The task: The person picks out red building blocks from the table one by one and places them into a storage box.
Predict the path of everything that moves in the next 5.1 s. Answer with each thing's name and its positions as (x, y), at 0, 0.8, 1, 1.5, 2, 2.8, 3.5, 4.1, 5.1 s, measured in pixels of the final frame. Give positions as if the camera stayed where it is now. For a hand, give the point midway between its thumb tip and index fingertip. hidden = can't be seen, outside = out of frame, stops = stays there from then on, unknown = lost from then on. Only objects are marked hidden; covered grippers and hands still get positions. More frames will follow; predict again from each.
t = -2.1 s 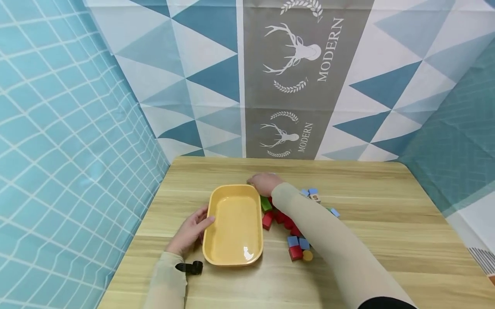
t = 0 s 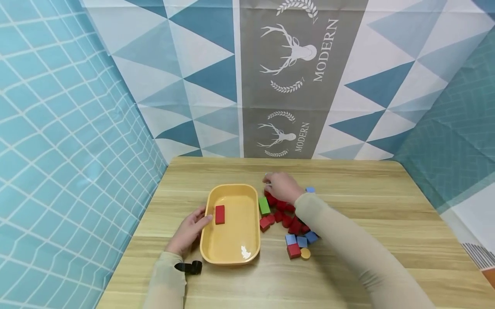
red cube block: (271, 200) (271, 200) (271, 200) (271, 200) (271, 200) (271, 200) (271, 191) (271, 182) (244, 206)
right hand: (259, 186) (260, 193) (259, 188) (226, 210) (225, 219) (226, 218) (261, 195) (260, 184) (235, 208)

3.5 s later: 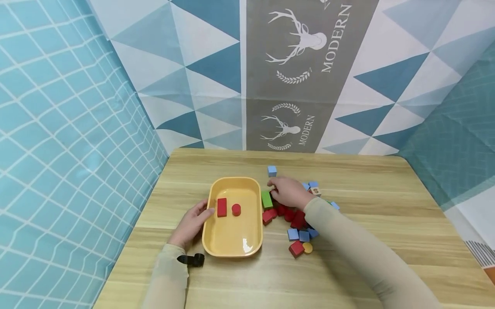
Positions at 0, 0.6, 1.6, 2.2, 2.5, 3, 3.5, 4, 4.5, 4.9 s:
red cube block: (275, 185) (275, 177) (247, 200) (246, 204) stops
red cylinder block: (296, 186) (296, 186) (296, 186) (296, 186) (296, 186) (296, 186) (296, 186) (295, 185) (293, 181) (254, 207)
right hand: (264, 190) (264, 178) (237, 202) (238, 204) (238, 204) (240, 199) (289, 169) (289, 189) (286, 184) (246, 211)

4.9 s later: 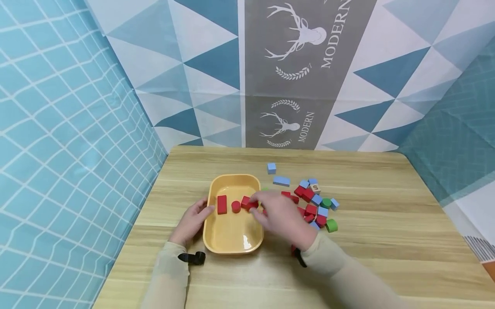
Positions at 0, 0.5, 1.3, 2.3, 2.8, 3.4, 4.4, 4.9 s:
red cylinder block: (254, 204) (239, 221) stops
right hand: (246, 209) (232, 226) (231, 229) (232, 228) (233, 227) (258, 222) (262, 217) (263, 220)

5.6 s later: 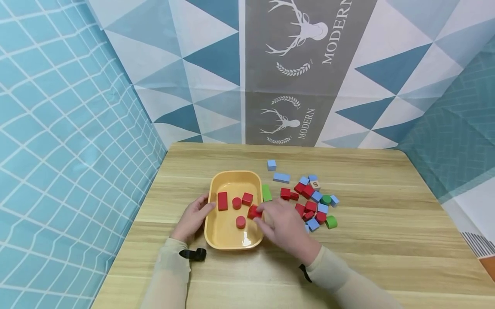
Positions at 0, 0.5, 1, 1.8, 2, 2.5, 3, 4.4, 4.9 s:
red cube block: (254, 212) (248, 229) (249, 233) stops
red cylinder block: (272, 207) (272, 207) (272, 207) (272, 207) (272, 207) hidden hidden hidden (253, 214)
right hand: (252, 218) (244, 232) (243, 232) (243, 232) (244, 230) (250, 219) (258, 214) (264, 211) (247, 220)

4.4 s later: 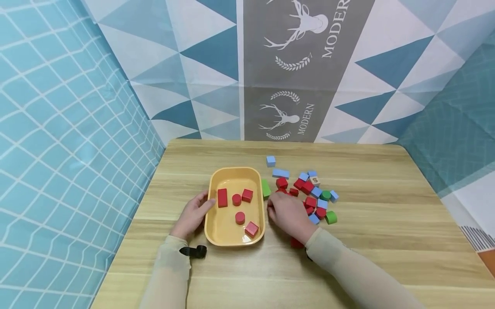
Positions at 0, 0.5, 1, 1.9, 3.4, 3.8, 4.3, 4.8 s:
small red block: (282, 198) (282, 198) (282, 198) (282, 198) (277, 192) (278, 193) (277, 192) (273, 187)
right hand: (264, 208) (247, 217) (248, 218) (247, 218) (269, 193) (273, 195) (275, 207) (269, 192)

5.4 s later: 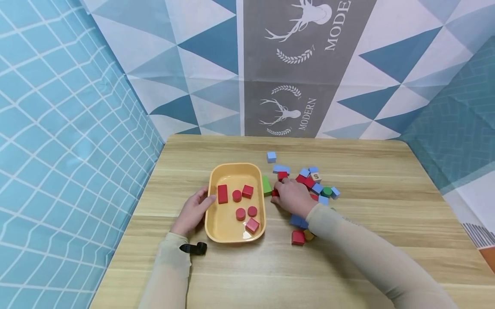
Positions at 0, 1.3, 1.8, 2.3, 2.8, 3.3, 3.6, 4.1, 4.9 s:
small red block: (275, 193) (249, 204) stops
red cube block: (282, 176) hidden (283, 178) (282, 182) (271, 153) (240, 184) stops
right hand: (270, 196) (261, 182) (281, 180) (278, 186) (265, 163) (236, 182) (237, 183) (303, 172) (305, 188)

